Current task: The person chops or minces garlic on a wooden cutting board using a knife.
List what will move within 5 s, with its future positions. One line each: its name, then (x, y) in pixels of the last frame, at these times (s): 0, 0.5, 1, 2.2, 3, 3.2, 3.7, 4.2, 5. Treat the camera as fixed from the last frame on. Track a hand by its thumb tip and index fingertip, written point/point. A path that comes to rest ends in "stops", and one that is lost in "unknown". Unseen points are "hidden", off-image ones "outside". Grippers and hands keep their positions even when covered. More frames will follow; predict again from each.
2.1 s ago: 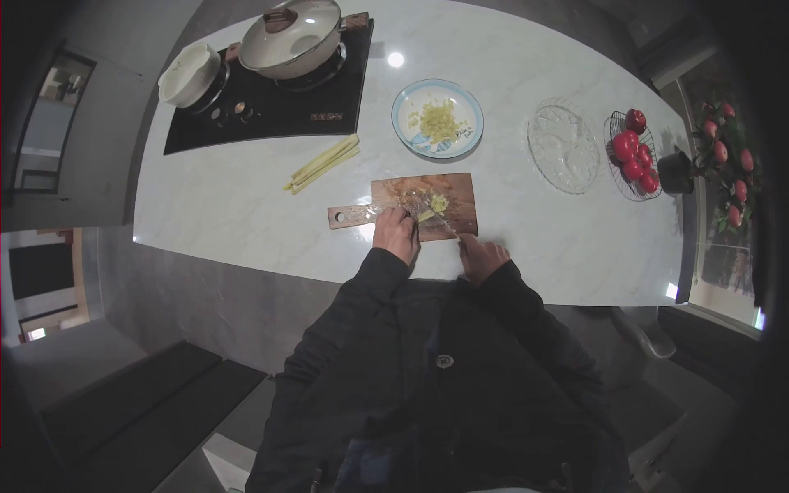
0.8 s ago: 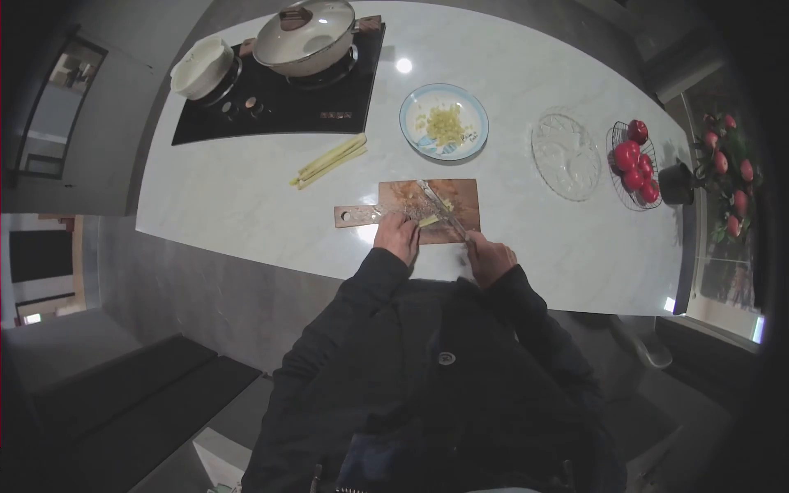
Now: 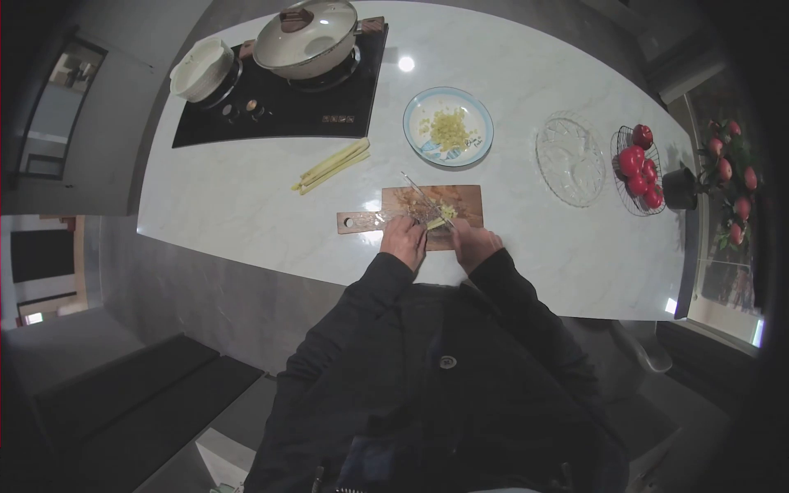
steel cleaver knife: (430, 203) (451, 229) (437, 211) (448, 221) (434, 212) (449, 231) (425, 206) (445, 229) (438, 219)
right hand: (456, 237)/(459, 229) (476, 264)/(473, 253) (465, 244)/(467, 240) (473, 252)/(472, 247) (462, 246)/(464, 241) (475, 262)/(471, 253) (451, 237)/(457, 236) (469, 261)/(467, 252) (466, 253)/(463, 246)

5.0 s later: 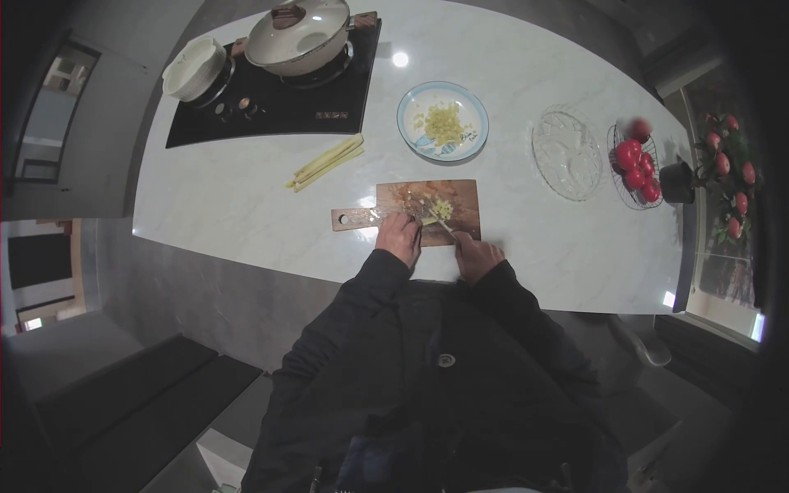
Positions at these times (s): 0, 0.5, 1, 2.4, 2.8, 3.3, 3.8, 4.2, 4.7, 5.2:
steel cleaver knife: (434, 214) (444, 223) (425, 207) (436, 220) (432, 213) (437, 224) (433, 213) (429, 215) (433, 216) (418, 203)
right hand: (462, 248)/(459, 241) (470, 254)/(466, 247) (452, 240)/(451, 233) (465, 250)/(464, 243) (462, 243)/(468, 244) (465, 256)/(461, 245) (464, 246)/(464, 242) (456, 244)/(457, 237) (462, 247)/(458, 239) (446, 232)/(447, 227)

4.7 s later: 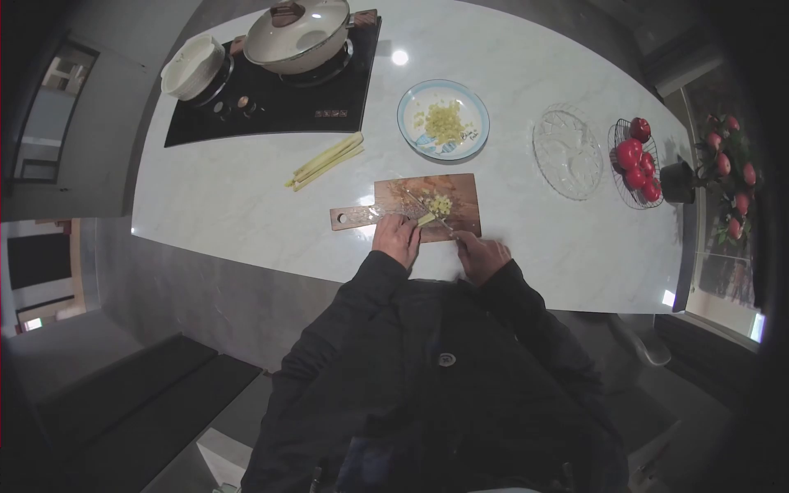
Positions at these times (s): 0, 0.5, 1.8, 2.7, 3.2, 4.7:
steel cleaver knife: (434, 216) (418, 202) (426, 211) (413, 201) (419, 203) (421, 203)
right hand: (462, 247)/(459, 239) (447, 231)/(447, 226) (454, 242)/(457, 240) (439, 233)/(443, 225) (446, 233)/(447, 228) (449, 237)/(449, 231)

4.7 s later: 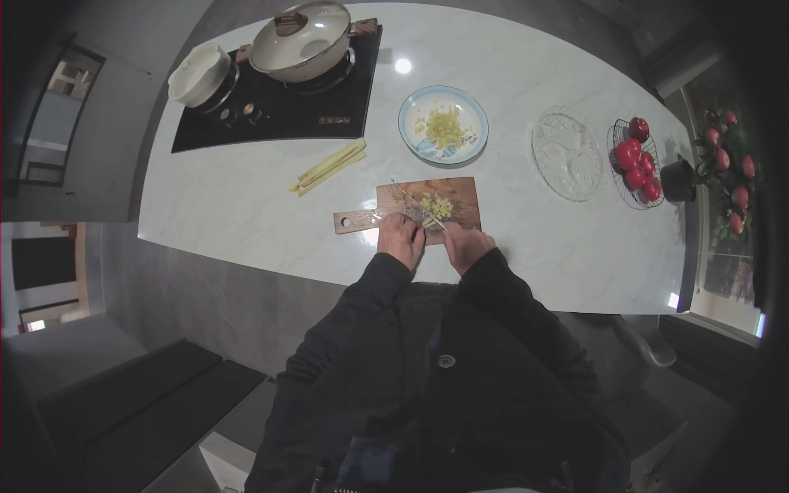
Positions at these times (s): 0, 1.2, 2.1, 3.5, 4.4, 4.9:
steel cleaver knife: (422, 206) (415, 212) (407, 212) (411, 221) (407, 225) (410, 217)
left hand: (422, 228)/(415, 225) (419, 229)/(416, 231) (409, 236)/(403, 234) (407, 234)/(402, 235) (389, 242)/(388, 238) (374, 231)/(376, 217)
right hand: (450, 239)/(450, 233) (440, 239)/(442, 234) (437, 238)/(445, 238) (441, 247)/(444, 245) (438, 253)/(443, 251) (441, 247)/(446, 249)

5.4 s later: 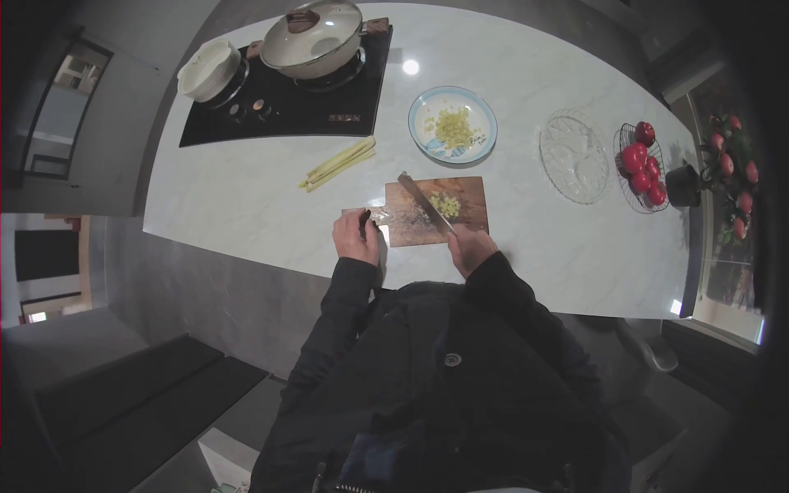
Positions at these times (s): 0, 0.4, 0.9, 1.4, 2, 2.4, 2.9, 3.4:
steel cleaver knife: (427, 203) (438, 202) (422, 248) (418, 181) (450, 123) (464, 125) (475, 122) (481, 127)
wooden cutting board: (434, 212) (433, 213) (428, 229) (419, 160) (408, 130) (400, 121) (415, 120) (412, 120)
left hand: (366, 222)/(366, 213) (373, 231)/(367, 209) (383, 275)/(367, 258) (376, 213)/(352, 207) (356, 173)/(334, 167) (350, 166)/(320, 157) (360, 166)/(334, 158) (361, 172)/(337, 172)
right hand: (453, 237)/(459, 241) (462, 237)/(470, 248) (465, 275)/(456, 263) (454, 215)/(457, 216) (467, 154)/(469, 164) (478, 156)/(479, 159) (486, 149)/(487, 147) (489, 152)/(478, 154)

